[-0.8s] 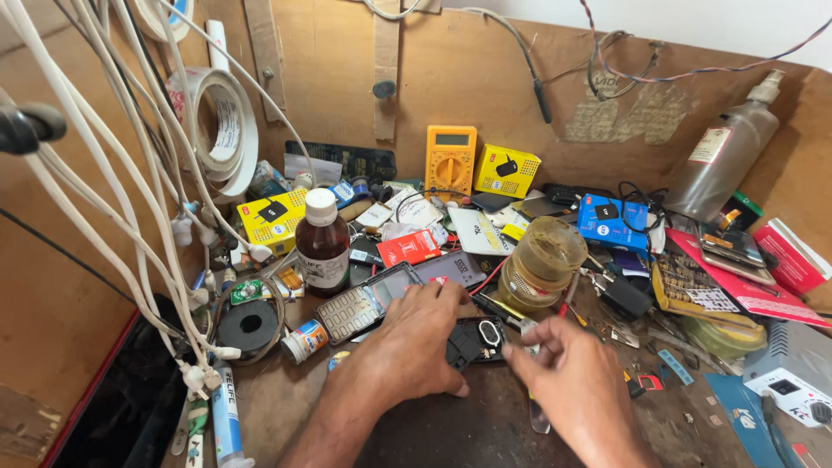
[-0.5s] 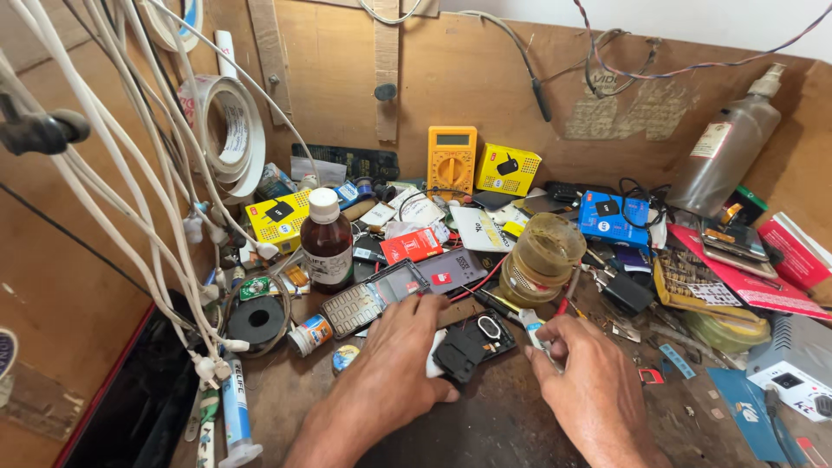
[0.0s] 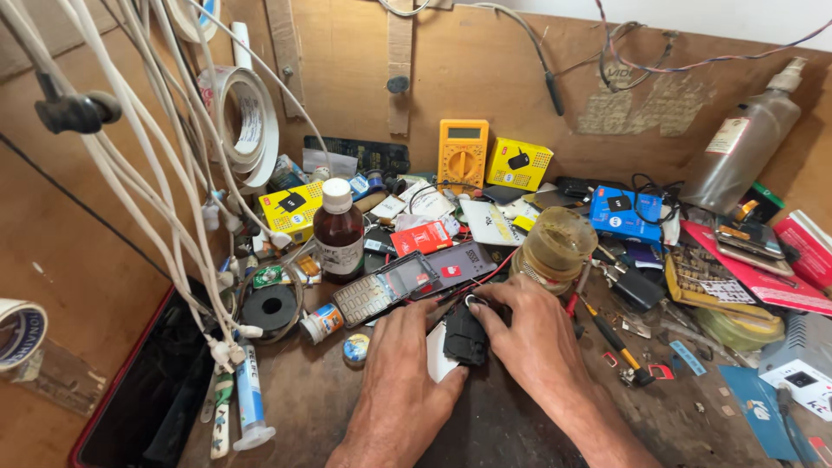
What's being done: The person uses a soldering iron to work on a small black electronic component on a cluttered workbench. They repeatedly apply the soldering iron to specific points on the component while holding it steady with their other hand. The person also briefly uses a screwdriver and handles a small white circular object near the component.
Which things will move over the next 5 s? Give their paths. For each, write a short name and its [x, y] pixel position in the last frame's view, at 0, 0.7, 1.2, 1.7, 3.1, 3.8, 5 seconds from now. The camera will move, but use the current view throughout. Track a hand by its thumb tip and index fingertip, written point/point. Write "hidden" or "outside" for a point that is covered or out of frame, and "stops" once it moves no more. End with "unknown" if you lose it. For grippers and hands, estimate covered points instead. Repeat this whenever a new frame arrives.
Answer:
small white card: [439, 354] [442, 352] [448, 355] [447, 353] [446, 360] hidden [447, 369]
left hand: [457, 373]/[431, 299] [462, 372]/[429, 299] [466, 377]/[438, 293] [464, 373]/[438, 299] [476, 374]/[435, 287] [489, 358]/[446, 275] [454, 308]/[451, 256]
right hand: [478, 309]/[484, 294] [481, 304]/[487, 296] [486, 298]/[490, 290] [491, 327]/[486, 287] [487, 380]/[485, 342] [491, 365]/[500, 323] [504, 314]/[509, 301]

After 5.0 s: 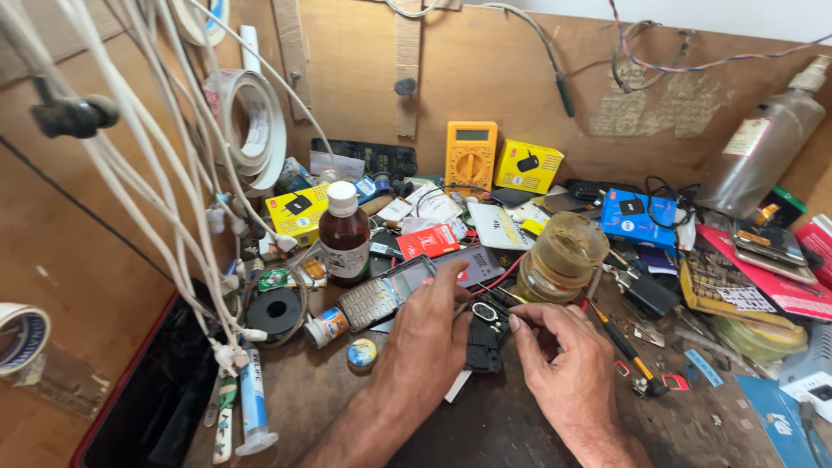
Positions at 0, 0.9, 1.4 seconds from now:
right hand: [515, 324]/[520, 311] [513, 330]/[516, 315] [489, 314]/[494, 300]

